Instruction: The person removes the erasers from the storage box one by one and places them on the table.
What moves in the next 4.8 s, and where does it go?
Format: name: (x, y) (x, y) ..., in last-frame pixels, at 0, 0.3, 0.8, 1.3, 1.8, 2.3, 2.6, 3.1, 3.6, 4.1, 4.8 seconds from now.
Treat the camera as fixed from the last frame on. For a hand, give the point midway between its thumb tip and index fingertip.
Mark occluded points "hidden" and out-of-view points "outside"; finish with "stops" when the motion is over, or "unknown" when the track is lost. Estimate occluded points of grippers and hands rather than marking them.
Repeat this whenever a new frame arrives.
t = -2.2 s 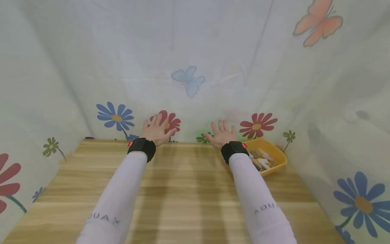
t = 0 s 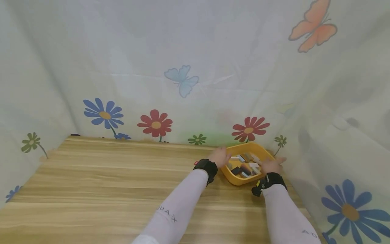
yellow storage box: (247, 164) (246, 163) (236, 164) (217, 169) (189, 177) (176, 183) (176, 183) (178, 179) stops
black eraser: (246, 170) (246, 170) (246, 170) (246, 170) (246, 170) (246, 170) (246, 170) (246, 170) (246, 170) (183, 181) (182, 178)
left hand: (230, 151) (227, 153) (218, 158) (197, 161) (174, 167) (162, 171) (163, 169) (165, 167) stops
right hand: (277, 157) (269, 163) (257, 160) (238, 158) (211, 152) (196, 155) (195, 154) (198, 155) (188, 174) (184, 182) (185, 182)

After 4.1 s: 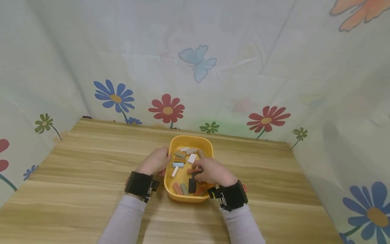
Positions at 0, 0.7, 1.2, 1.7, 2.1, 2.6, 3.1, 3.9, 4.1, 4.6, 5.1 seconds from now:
black eraser: (196, 174) (195, 170) (194, 169) (230, 148) (254, 153) (257, 161) (252, 168) (254, 171) stops
right hand: (196, 173) (197, 174) (197, 169) (228, 148) (252, 152) (255, 162) (252, 166) (250, 149) (240, 147) (202, 158) (189, 178)

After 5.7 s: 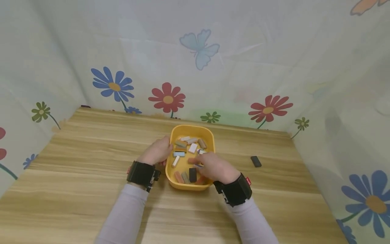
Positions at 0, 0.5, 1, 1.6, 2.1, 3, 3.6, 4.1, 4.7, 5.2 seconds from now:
light blue eraser: hidden hidden hidden (205, 156) (252, 143) (272, 164) (273, 168) stops
right hand: (195, 166) (196, 169) (197, 167) (207, 157) (250, 143) (272, 163) (272, 159) (278, 146) (256, 137) (217, 146)

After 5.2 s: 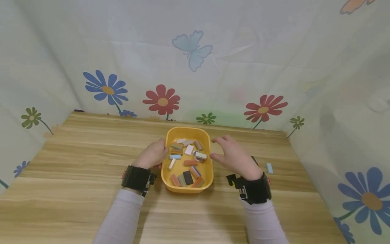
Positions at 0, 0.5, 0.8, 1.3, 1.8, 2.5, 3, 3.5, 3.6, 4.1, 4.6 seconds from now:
pale green eraser: (201, 155) (201, 155) (202, 153) (204, 150) (207, 146) (236, 149) (236, 153) (235, 154) (236, 157) stops
right hand: (213, 148) (196, 154) (198, 161) (200, 160) (207, 148) (235, 149) (236, 154) (234, 152) (234, 150) (225, 139) (193, 163)

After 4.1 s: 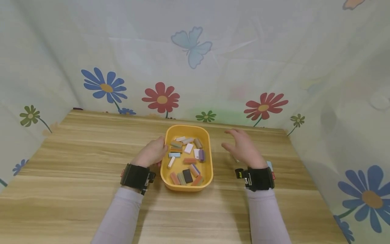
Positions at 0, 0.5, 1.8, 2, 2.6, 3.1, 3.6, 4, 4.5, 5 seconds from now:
orange and purple striped eraser: (195, 170) (195, 170) hidden hidden (222, 143) (278, 140) (289, 165) (283, 170) stops
right hand: (225, 137) (193, 162) (192, 171) (191, 170) (219, 144) (274, 140) (288, 160) (282, 164) (286, 148) (233, 136)

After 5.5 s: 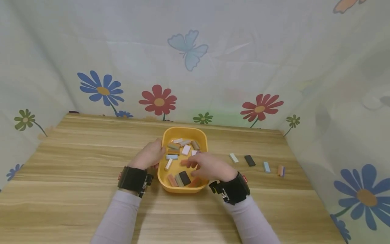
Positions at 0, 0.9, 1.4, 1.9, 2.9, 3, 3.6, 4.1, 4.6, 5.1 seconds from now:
reddish-orange eraser: (194, 182) hidden hidden (190, 169) (251, 147) (255, 147) (265, 151) (260, 158) (256, 160) (257, 167)
right hand: (192, 170) (189, 178) (191, 180) (193, 173) (248, 152) (251, 153) (262, 156) (258, 163) (254, 163) (248, 147)

